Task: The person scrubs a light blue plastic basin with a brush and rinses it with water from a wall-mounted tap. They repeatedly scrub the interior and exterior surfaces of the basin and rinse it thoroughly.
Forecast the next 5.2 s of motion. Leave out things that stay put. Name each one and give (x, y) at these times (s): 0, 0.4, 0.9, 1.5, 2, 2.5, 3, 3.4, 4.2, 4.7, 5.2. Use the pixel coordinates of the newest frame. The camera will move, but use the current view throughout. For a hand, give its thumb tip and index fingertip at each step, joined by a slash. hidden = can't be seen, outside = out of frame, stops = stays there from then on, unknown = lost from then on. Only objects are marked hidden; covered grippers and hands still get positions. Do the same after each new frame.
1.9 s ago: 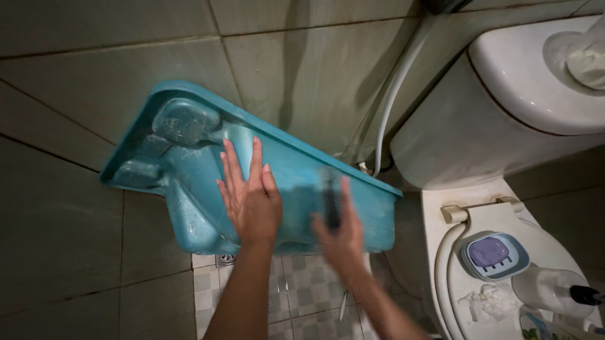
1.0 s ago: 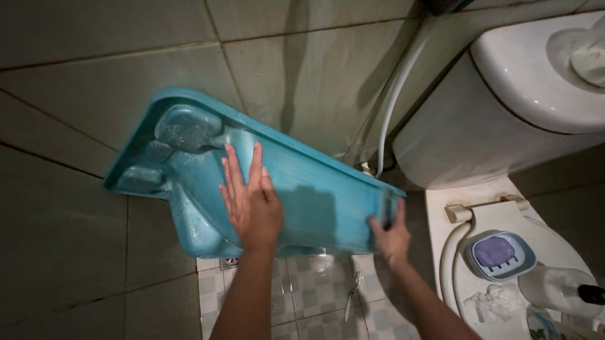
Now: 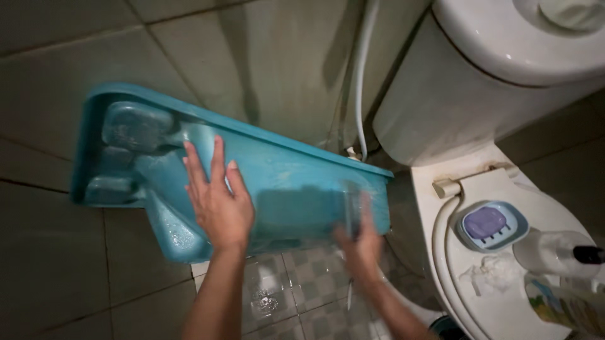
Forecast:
light blue plastic basin: (246, 181) (249, 183) (254, 182) (254, 182) (255, 193) (249, 194) (262, 212) (266, 245) outside outside (330, 336)
blue scrub brush: (352, 208) (303, 216) (332, 217) (378, 237) (388, 236) (379, 190) (376, 202) (371, 222) (398, 209) (334, 217) (279, 249)
left hand: (233, 165)/(218, 137) (251, 171)/(219, 139) (250, 174)/(219, 143) (248, 173)/(217, 140) (233, 185)/(193, 155) (216, 169)/(165, 154) (244, 183)/(240, 185) (268, 196)/(269, 200) (280, 270)/(279, 265) outside outside
right hand: (338, 229)/(367, 197) (308, 241)/(333, 200) (325, 240)/(355, 206) (359, 244)/(395, 241) (384, 232)/(411, 243) (366, 199)/(405, 180) (366, 213)/(405, 194) (359, 233)/(395, 211) (416, 208)/(387, 210) (344, 208)/(331, 220) (280, 250)/(280, 261)

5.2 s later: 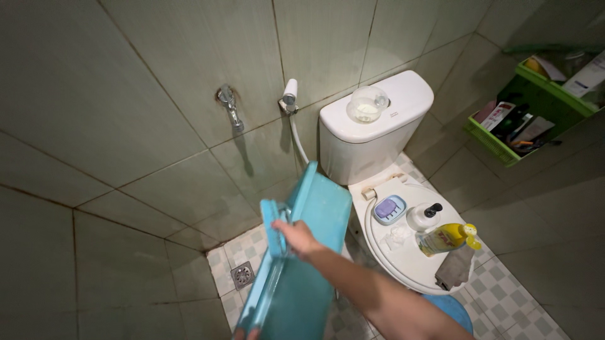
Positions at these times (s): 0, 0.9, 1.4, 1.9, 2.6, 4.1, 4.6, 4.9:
light blue plastic basin: (302, 264) (312, 240) (301, 229) (277, 220) (264, 219) (246, 238) (250, 229) (246, 236)
blue scrub brush: (274, 227) (245, 277) (327, 251) (297, 198) (265, 213) (279, 180) (269, 193) (277, 184)
left hand: (265, 315)/(246, 315) (309, 215)/(294, 216) (280, 235)/(272, 238) (261, 196)/(254, 199) (233, 210)/(230, 210) (199, 241)/(199, 242) (212, 227)/(210, 227) (208, 229)/(208, 228)
right hand: (274, 225)/(276, 234) (264, 286)/(273, 269) (341, 267)/(332, 251) (294, 212)/(297, 183) (271, 232)/(269, 199) (276, 196)/(279, 165) (268, 208)/(269, 176) (272, 200)/(275, 167)

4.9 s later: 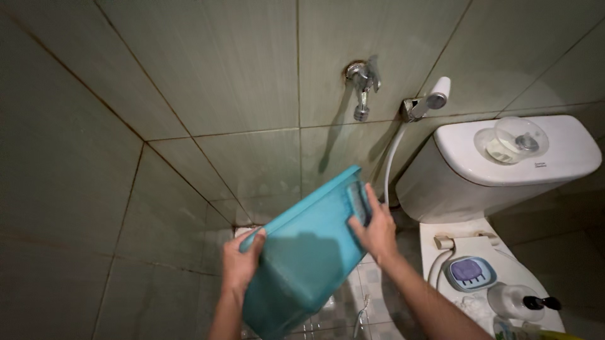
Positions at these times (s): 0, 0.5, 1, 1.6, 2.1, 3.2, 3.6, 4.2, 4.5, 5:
light blue plastic basin: (304, 253) (310, 239) (309, 240) (307, 234) (304, 234) (305, 240) (305, 241) (311, 234) (311, 237) (312, 243)
blue scrub brush: (359, 205) (297, 250) (320, 258) (307, 257) (324, 225) (285, 209) (344, 177) (365, 228) (336, 247) (344, 227)
left hand: (266, 231)/(263, 227) (281, 210)/(283, 214) (303, 194)/(297, 198) (286, 192)/(284, 198) (271, 193)/(272, 207) (263, 206)/(265, 204) (254, 205)/(260, 206) (272, 198)/(263, 213) (271, 201)/(262, 217) (284, 208)/(274, 224)
right hand: (348, 222)/(364, 183) (303, 276)/(302, 229) (326, 279)/(323, 234) (315, 282)/(306, 233) (323, 246)/(334, 202) (289, 226)/(294, 183) (339, 190)/(357, 153) (359, 251)/(369, 212) (342, 261)/(350, 222) (341, 249)/(348, 209)

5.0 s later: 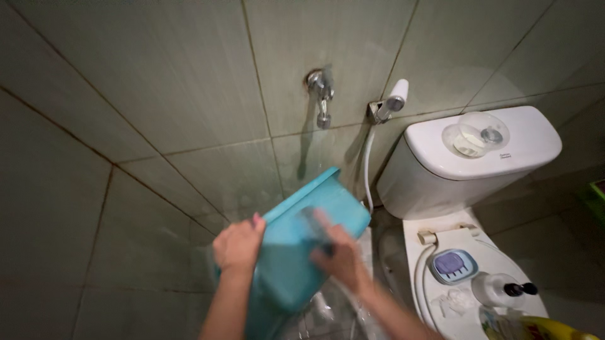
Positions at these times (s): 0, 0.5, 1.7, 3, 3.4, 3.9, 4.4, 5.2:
light blue plastic basin: (288, 247) (291, 251) (269, 248) (330, 245) (327, 243) (317, 246) (317, 249) (322, 243)
blue scrub brush: (316, 229) (346, 212) (278, 262) (319, 229) (314, 212) (305, 232) stops
left hand: (257, 216)/(249, 232) (245, 228)/(239, 246) (205, 235)/(203, 253) (303, 273)/(284, 264) (293, 275)/(294, 239) (298, 276)/(292, 240) (304, 283)/(293, 242) (302, 281)/(289, 248)
right hand: (315, 251)/(319, 211) (341, 228)/(352, 192) (276, 274)/(284, 233) (311, 248)/(330, 208) (304, 233)/(323, 198) (381, 179)/(383, 166) (453, 152)/(459, 142) (464, 161)/(473, 147)

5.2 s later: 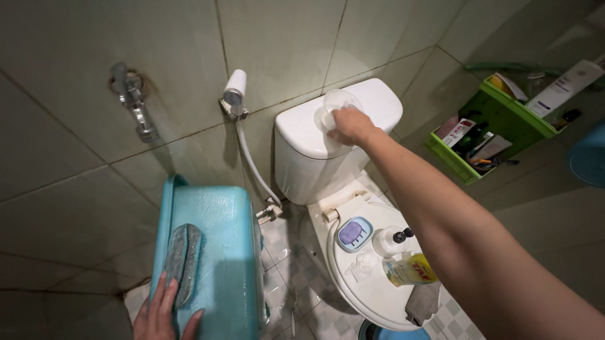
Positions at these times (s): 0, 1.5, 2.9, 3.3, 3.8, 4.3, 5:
light blue plastic basin: (213, 260) (205, 262) (210, 264) (208, 263) (207, 260) (202, 265) (194, 270)
blue scrub brush: (183, 263) (183, 263) (220, 208) (225, 195) (197, 254) (186, 238) (180, 214)
left hand: (199, 309)/(171, 281) (188, 302)/(176, 271) (170, 295)/(160, 289) (167, 293)/(156, 286) (163, 291)/(152, 286) (155, 293)/(155, 288) (153, 294)/(154, 300)
right hand: (331, 136)/(336, 122) (243, 310)/(225, 298) (216, 224)/(228, 201) (218, 217)/(229, 193) (207, 239)/(203, 247) (182, 255)/(191, 231) (179, 232)/(192, 209)

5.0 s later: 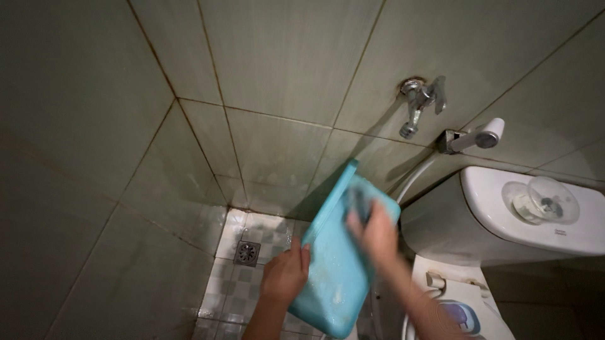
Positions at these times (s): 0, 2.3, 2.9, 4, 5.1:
light blue plastic basin: (340, 253) (343, 254) (342, 251) (355, 260) (351, 259)
blue scrub brush: (358, 205) (339, 306) (333, 265) (420, 213) (357, 203)
left hand: (307, 247)/(299, 250) (303, 247)/(292, 249) (295, 245)/(290, 244) (316, 250)/(305, 254) (305, 232)/(300, 207)
right hand: (351, 218)/(367, 207) (341, 310)/(357, 287) (333, 277)/(346, 248) (400, 221)/(418, 216) (348, 220)/(357, 203)

